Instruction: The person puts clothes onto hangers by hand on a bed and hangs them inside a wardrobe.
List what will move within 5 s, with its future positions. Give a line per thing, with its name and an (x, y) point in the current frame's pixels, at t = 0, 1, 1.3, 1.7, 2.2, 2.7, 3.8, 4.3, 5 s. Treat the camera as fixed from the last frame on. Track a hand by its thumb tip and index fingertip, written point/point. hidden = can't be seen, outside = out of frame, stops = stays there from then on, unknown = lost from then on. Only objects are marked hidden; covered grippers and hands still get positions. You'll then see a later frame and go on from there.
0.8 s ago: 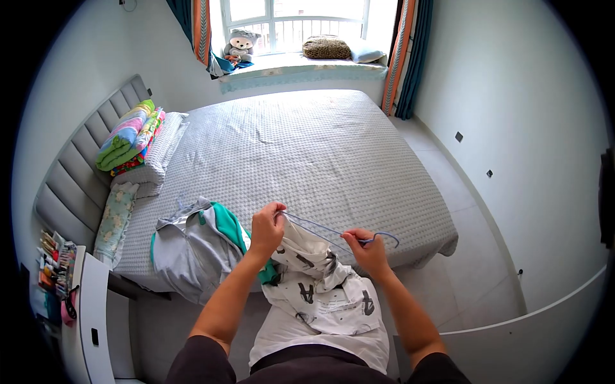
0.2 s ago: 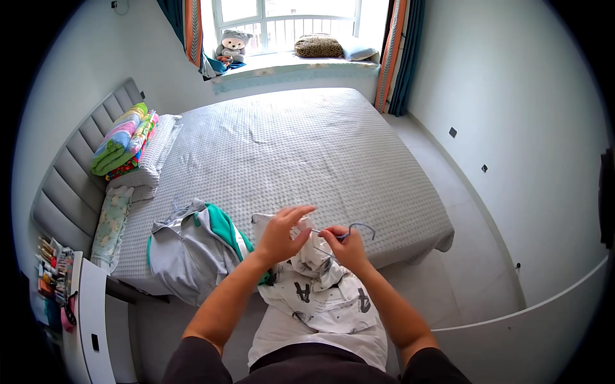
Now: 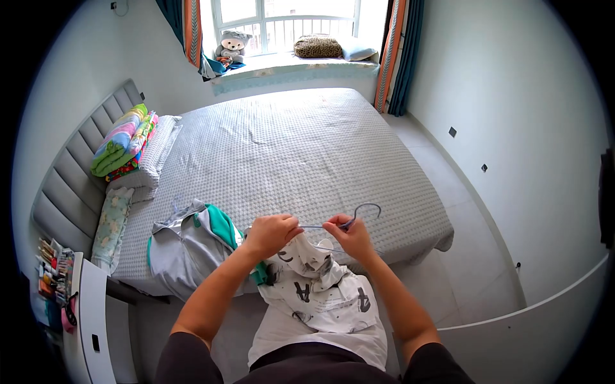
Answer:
white shirt with black letter print: (315, 286) (317, 274) (320, 274) (309, 273) (217, 259) (189, 250) (220, 255) (351, 326) hidden
blue clothes hanger: (336, 228) (294, 203) (309, 223) (292, 201) (195, 190) (169, 205) (222, 200) (438, 277) hidden
gray and green jacket on a hanger: (197, 250) (197, 250) (197, 250) (197, 250) (197, 250) (197, 250) (220, 206) (463, 321) hidden
left hand: (300, 230)/(293, 224) (265, 221)/(262, 224) (275, 228)/(270, 227) (262, 226)/(262, 220) (151, 247)/(160, 240) (170, 253)/(159, 247) (219, 177)/(223, 192) (456, 281)/(466, 252) (521, 383)/outside
right hand: (325, 225)/(327, 227) (358, 250)/(361, 243) (367, 240)/(373, 236) (365, 222)/(370, 221) (257, 193)/(265, 202) (198, 202)/(200, 201) (278, 227)/(291, 220) (418, 281)/(417, 290) unknown

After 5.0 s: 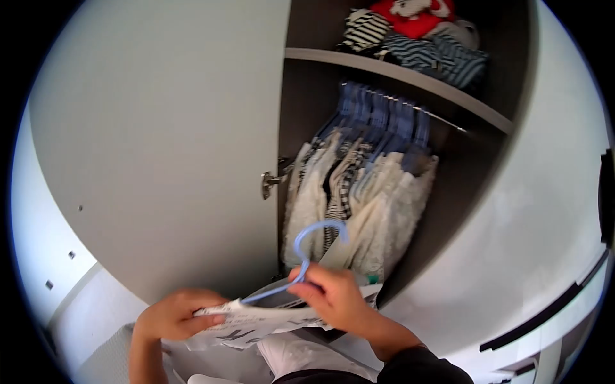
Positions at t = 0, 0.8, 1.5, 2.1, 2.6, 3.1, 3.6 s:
white shirt with black letter print: (264, 324) (426, 197) (415, 219) (395, 258) (417, 208) (401, 245) (401, 245)
blue clothes hanger: (303, 274) (449, 139) (436, 148) (436, 148) (436, 148) (436, 148) hidden
gray and green jacket on a hanger: (367, 281) (372, 260) (361, 268) (366, 259) (361, 269) (364, 242) (276, 304)
white wardrobe door: (168, 154) (168, 154) (168, 154) (168, 154) (168, 154) (168, 154) (183, 108)
left hand: (226, 319)/(231, 313) (433, 156)/(424, 158) (380, 213)/(380, 182) (271, 265)/(276, 240) (367, 268)/(378, 249) (266, 313)/(286, 280) (77, 238)/(99, 211)
right hand: (289, 289)/(297, 280) (415, 210)/(425, 197) (375, 238)/(406, 216) (296, 264)/(315, 226) (398, 213)/(409, 204) (334, 264)/(363, 230) (131, 310)/(132, 271)

